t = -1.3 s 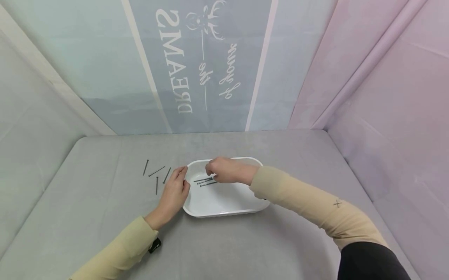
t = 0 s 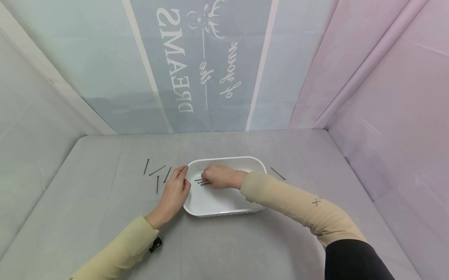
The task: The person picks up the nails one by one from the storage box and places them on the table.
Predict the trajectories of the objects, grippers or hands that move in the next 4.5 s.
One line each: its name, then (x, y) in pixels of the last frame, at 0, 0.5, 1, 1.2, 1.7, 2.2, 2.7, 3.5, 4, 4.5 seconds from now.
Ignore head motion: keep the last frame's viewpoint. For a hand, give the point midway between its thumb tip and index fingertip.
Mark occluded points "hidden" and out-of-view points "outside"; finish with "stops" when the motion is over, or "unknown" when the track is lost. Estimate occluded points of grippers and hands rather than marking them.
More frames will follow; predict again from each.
dark metal nail: (208, 184) (207, 185) (207, 185) (208, 184) (209, 180) (213, 178) (219, 173) (228, 167) (236, 163) (244, 159)
right hand: (211, 185) (208, 186) (209, 186) (212, 186) (215, 182) (218, 178) (224, 174) (232, 169) (239, 165) (248, 161)

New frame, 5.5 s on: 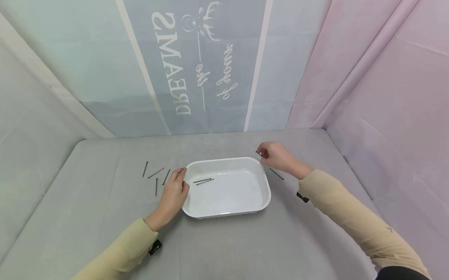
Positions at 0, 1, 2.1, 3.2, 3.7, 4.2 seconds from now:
dark metal nail: (261, 155) (272, 154) (274, 162) stops
right hand: (264, 156) (276, 156) (279, 161) (274, 153) (266, 153) (259, 154)

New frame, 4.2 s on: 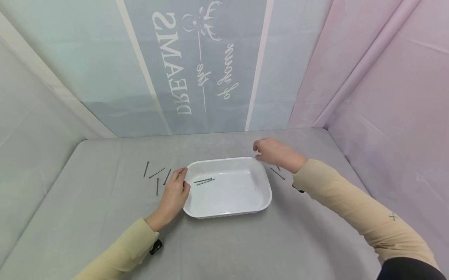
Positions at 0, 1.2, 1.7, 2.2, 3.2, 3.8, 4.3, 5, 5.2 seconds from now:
right hand: (259, 154) (239, 161) (230, 165) (224, 170) (211, 180) (211, 184) (209, 184) stops

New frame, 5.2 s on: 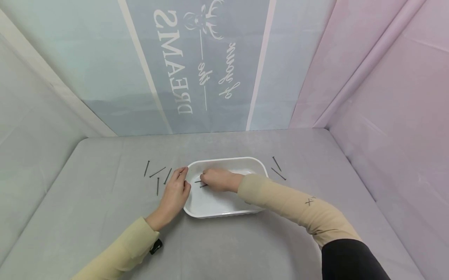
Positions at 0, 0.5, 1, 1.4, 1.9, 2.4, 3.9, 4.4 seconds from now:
dark metal nail: (206, 185) (206, 183) (207, 181) (210, 180) (215, 178) (220, 174) (240, 161) (247, 158)
right hand: (208, 186) (211, 184) (214, 182) (217, 180) (222, 179) (227, 175) (245, 162) (252, 160)

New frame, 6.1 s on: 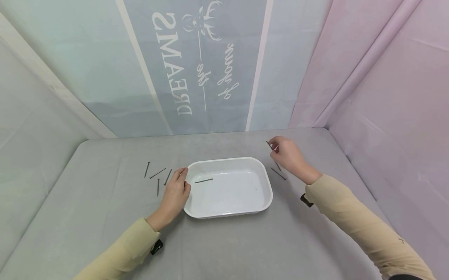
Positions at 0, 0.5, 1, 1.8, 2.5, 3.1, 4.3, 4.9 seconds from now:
dark metal nail: (272, 147) (276, 146) (279, 145) (283, 148) (284, 153) (284, 156) stops
right hand: (277, 147) (283, 147) (285, 147) (289, 149) (290, 153) (290, 158) (288, 155) (281, 155)

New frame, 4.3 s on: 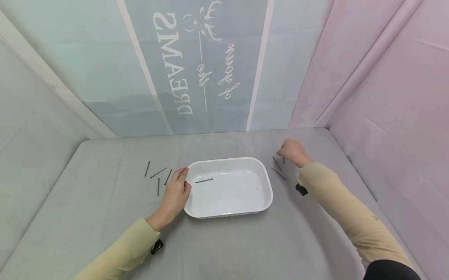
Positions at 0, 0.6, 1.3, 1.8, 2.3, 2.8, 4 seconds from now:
right hand: (288, 155) (282, 156) (271, 154) (263, 154) (254, 156) (245, 158) (226, 166)

